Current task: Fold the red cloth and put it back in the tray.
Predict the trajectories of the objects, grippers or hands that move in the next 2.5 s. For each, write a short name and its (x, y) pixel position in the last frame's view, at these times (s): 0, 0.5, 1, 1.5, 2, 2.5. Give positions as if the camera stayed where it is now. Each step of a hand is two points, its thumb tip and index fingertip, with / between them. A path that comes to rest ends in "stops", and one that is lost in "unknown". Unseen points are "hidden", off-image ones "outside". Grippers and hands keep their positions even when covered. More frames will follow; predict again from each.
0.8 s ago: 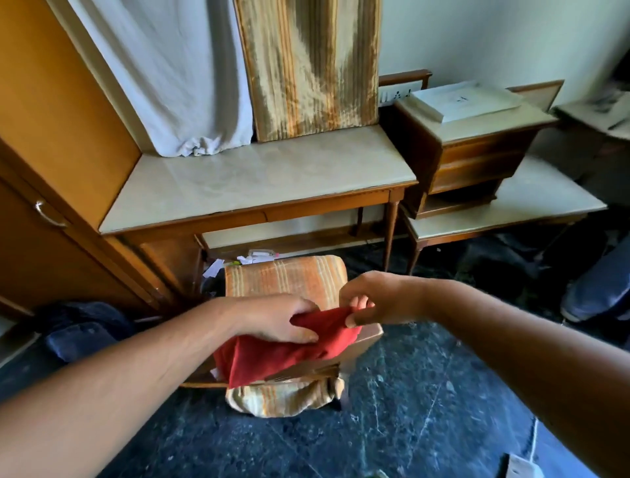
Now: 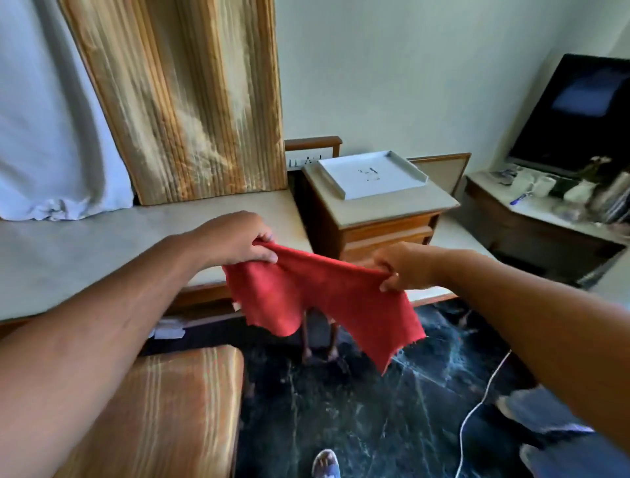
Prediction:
red cloth: (327, 294) (365, 179) (389, 136) (379, 136) (360, 114) (371, 177)
left hand: (275, 259)/(271, 254) (307, 141)/(299, 143) (369, 117)/(362, 123) (376, 122)/(378, 115) (342, 113)/(347, 107) (355, 166)/(350, 158)
right hand: (380, 287)/(385, 275) (422, 162)/(433, 166) (398, 116)/(404, 118) (386, 119)/(381, 114) (379, 115)/(383, 117) (381, 161)/(376, 157)

